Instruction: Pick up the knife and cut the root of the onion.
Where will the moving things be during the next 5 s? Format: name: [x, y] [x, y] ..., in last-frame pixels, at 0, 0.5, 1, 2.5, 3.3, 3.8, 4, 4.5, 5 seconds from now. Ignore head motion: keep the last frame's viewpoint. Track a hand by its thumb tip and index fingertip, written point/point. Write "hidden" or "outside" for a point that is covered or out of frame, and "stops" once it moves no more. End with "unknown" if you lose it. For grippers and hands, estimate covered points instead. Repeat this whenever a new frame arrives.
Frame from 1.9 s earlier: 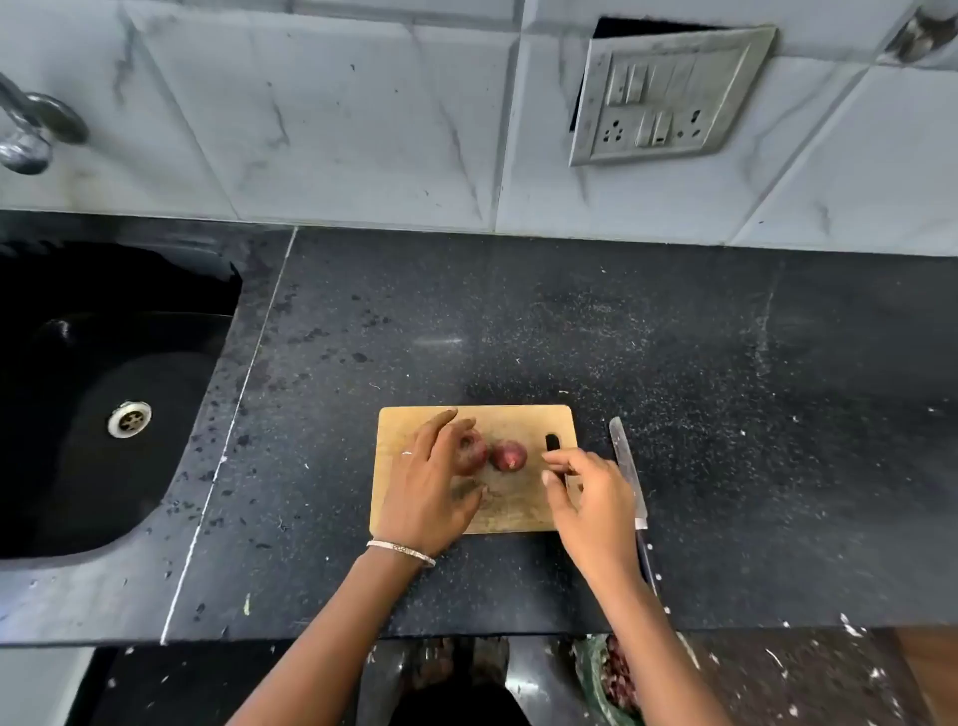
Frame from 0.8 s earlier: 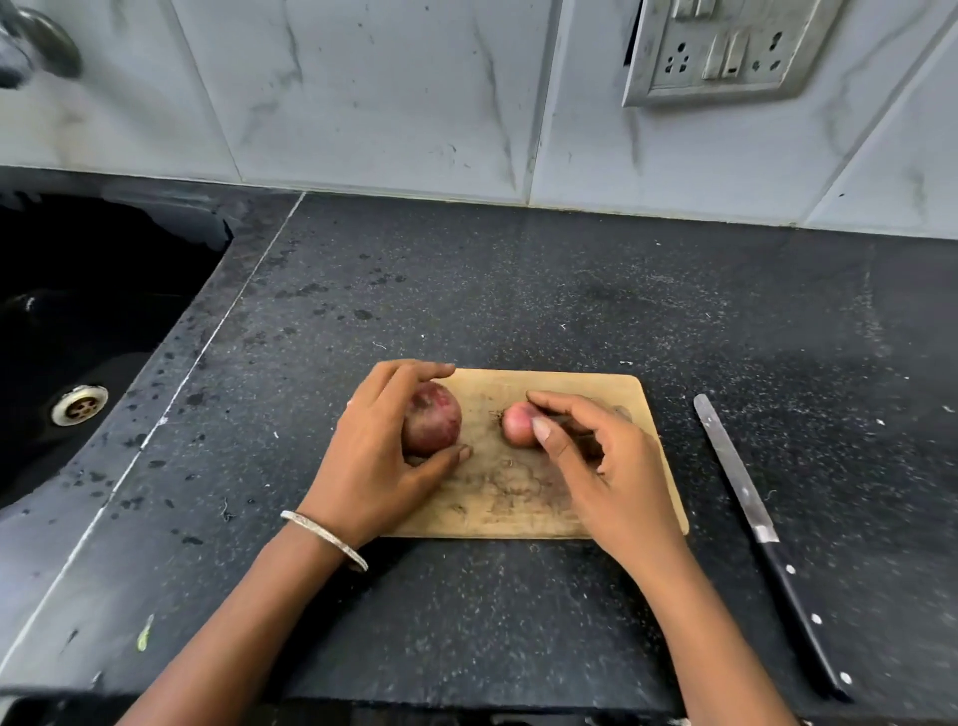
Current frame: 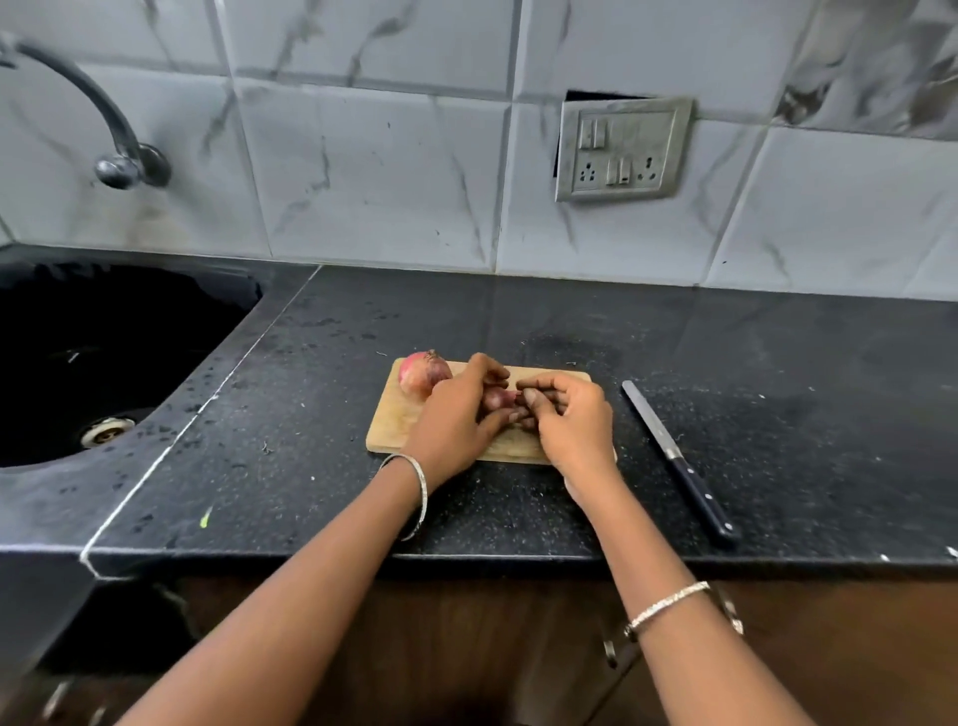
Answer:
black-handled kitchen knife: [674, 455] [673, 450] [595, 416] [522, 397] [540, 428] [547, 375] [542, 376] [558, 372] [553, 373]
right hand: [528, 396]/[515, 388] [659, 449]/[690, 447] [602, 408]/[600, 404] [529, 407]/[525, 387] [545, 433]/[545, 405] [533, 386]/[537, 402] [522, 386]/[521, 394] [537, 378]/[540, 393] [531, 389]/[531, 399]

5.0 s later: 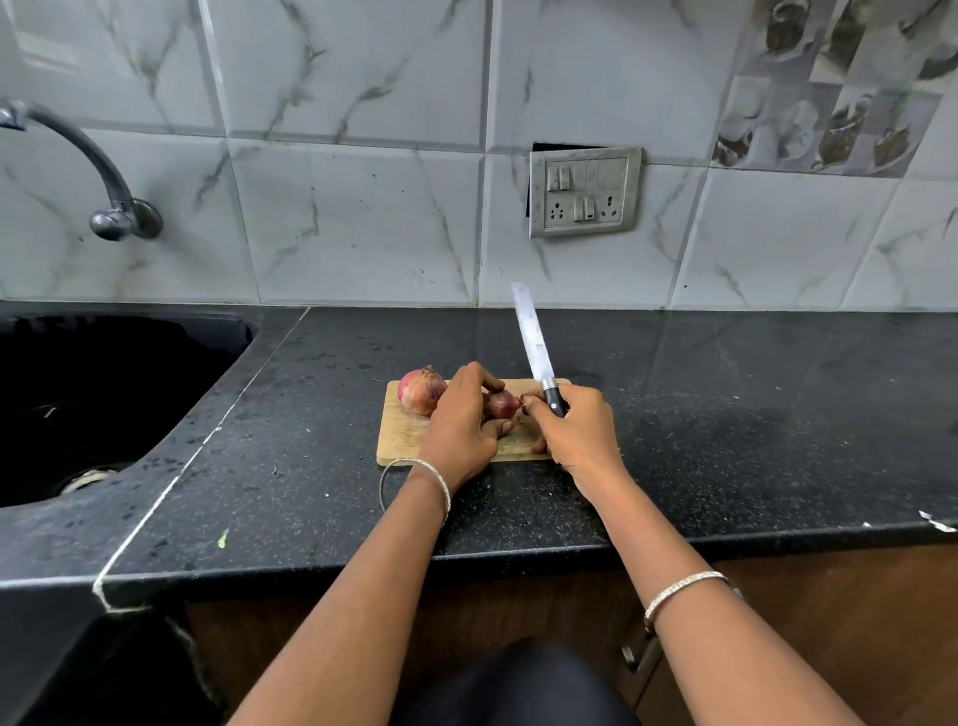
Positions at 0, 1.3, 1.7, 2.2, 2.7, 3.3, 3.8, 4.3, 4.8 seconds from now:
black-handled kitchen knife: [548, 382] [550, 380] [563, 381] [536, 384] [532, 382] [546, 379] [540, 381] [551, 387] [542, 421]
left hand: [504, 423]/[495, 391] [510, 407]/[501, 383] [508, 402]/[503, 376] [503, 396]/[497, 374] [508, 411]/[503, 386] [510, 412]/[495, 376] [504, 414]/[484, 371] [487, 421]/[496, 378] [502, 418]/[490, 390]
right hand: [529, 397]/[530, 408] [532, 393]/[537, 404] [537, 403]/[530, 391] [521, 400]/[519, 399] [525, 395]/[525, 407] [515, 388]/[526, 389] [510, 391]/[519, 373] [548, 385]/[550, 380] [542, 422]/[545, 425]

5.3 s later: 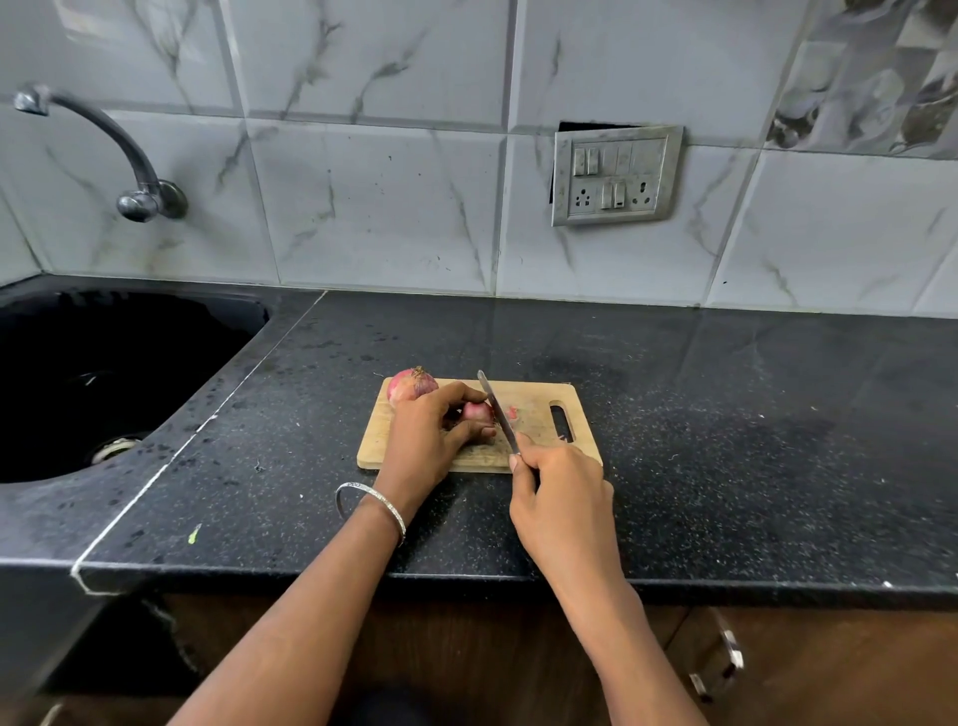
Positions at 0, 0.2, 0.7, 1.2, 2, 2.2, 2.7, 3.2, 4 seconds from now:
black-handled kitchen knife: [513, 446] [504, 423] [505, 424] [511, 431] [508, 428] [499, 417] [500, 417] [499, 415] [517, 387]
right hand: [519, 448]/[510, 441] [510, 425]/[504, 430] [511, 427]/[509, 445] [512, 437]/[511, 453] [512, 433]/[511, 445] [505, 423]/[503, 426] [506, 423]/[502, 420] [509, 439]/[508, 430] [496, 403]/[502, 396]

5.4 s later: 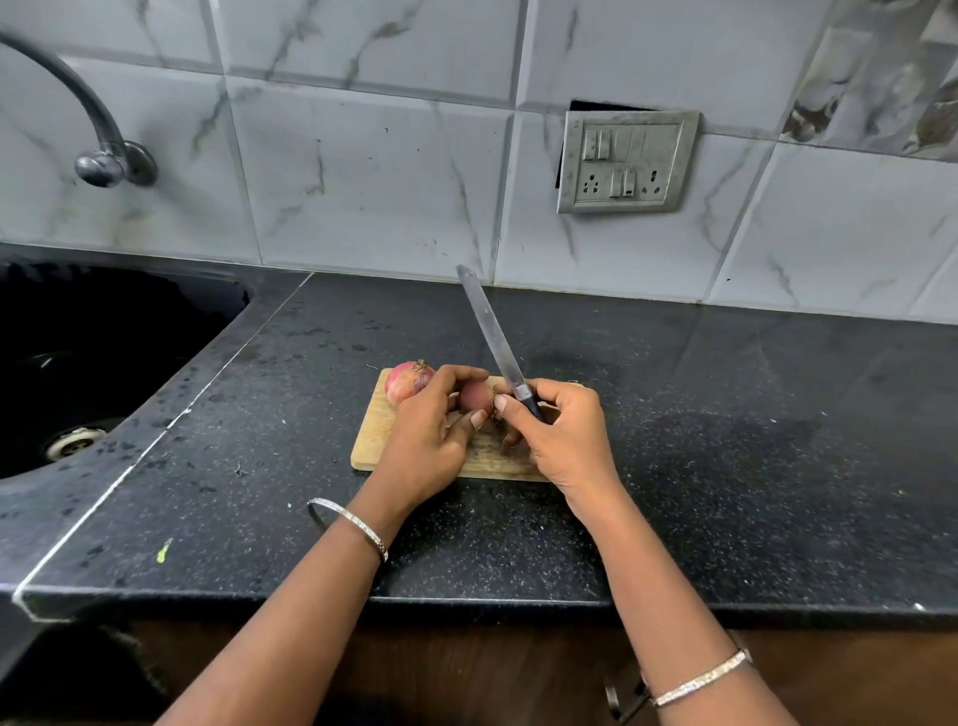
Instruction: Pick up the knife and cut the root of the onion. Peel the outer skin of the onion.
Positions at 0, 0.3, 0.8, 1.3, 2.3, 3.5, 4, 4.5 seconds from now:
small red onion: [476, 397] [474, 399] [479, 406] [473, 407] [478, 399] [486, 420] [491, 416] [494, 426]
black-handled kitchen knife: [519, 388] [509, 398] [519, 386] [509, 389] [537, 388] [586, 408] [612, 443] [621, 458]
left hand: [477, 413]/[481, 377] [478, 413]/[484, 377] [478, 408]/[485, 387] [468, 399]/[490, 393] [478, 405]/[485, 377] [490, 441]/[488, 400] [501, 432]/[490, 396] [510, 445]/[486, 406]
right hand: [500, 399]/[496, 388] [492, 404]/[493, 402] [502, 388]/[513, 407] [494, 397]/[503, 400] [512, 393]/[520, 409] [570, 402]/[576, 389] [567, 435]/[597, 442] [575, 451]/[604, 446]

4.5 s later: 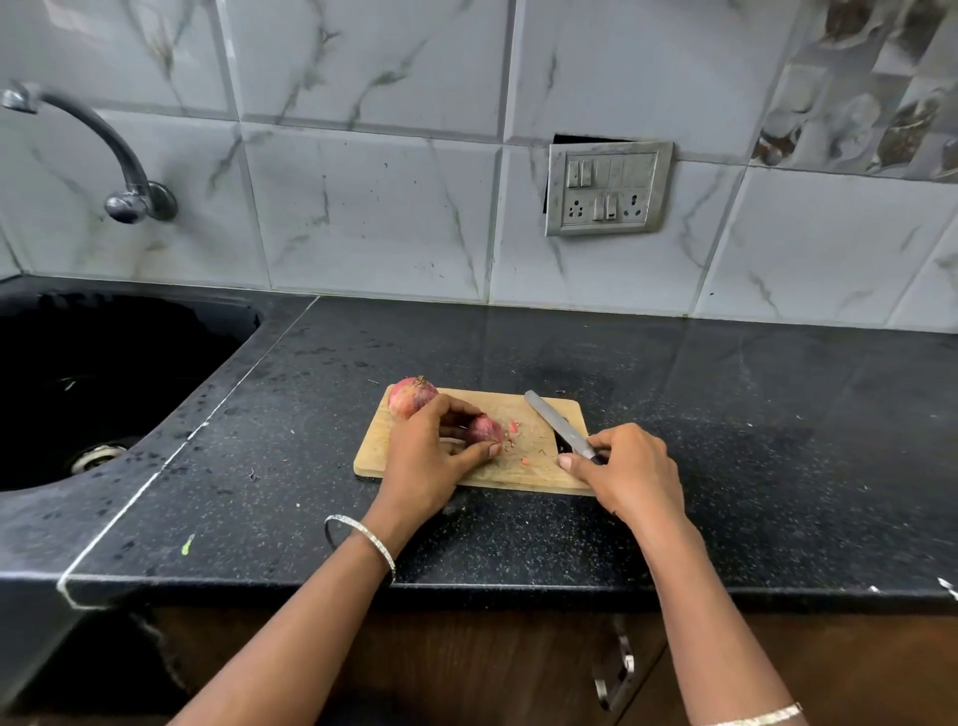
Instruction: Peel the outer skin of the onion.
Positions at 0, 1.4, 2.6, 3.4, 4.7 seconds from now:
small red onion: [484, 431] [486, 428] [473, 412] [474, 419] [474, 421]
left hand: [498, 448]/[476, 413] [498, 443]/[480, 410] [488, 433]/[470, 395] [471, 445]/[486, 397] [478, 440]/[480, 393]
right hand: [559, 453]/[587, 449] [504, 424]/[501, 424] [469, 478]/[489, 411] [495, 416]/[491, 406] [490, 418]/[493, 416]

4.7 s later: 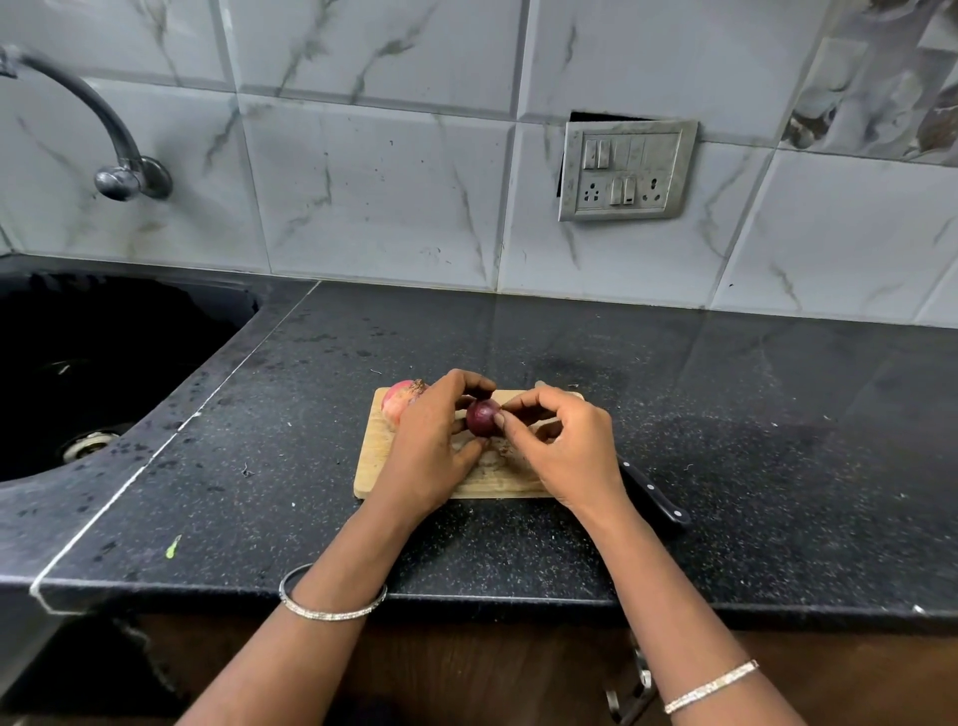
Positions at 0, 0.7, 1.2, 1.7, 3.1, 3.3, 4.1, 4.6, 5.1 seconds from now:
left hand: [487, 438]/[490, 387] [481, 444]/[494, 388] [485, 448]/[497, 391] [484, 434]/[492, 388] [504, 426]/[486, 391] [507, 428]/[490, 384] [496, 444]/[497, 398] [497, 433]/[490, 391] [500, 448]/[492, 403]
right hand: [500, 415]/[504, 412] [524, 412]/[514, 395] [509, 412]/[506, 413] [504, 427]/[503, 391] [530, 400]/[529, 398] [534, 412]/[532, 403] [500, 427]/[511, 418] [513, 410]/[513, 404] [503, 416]/[509, 409]

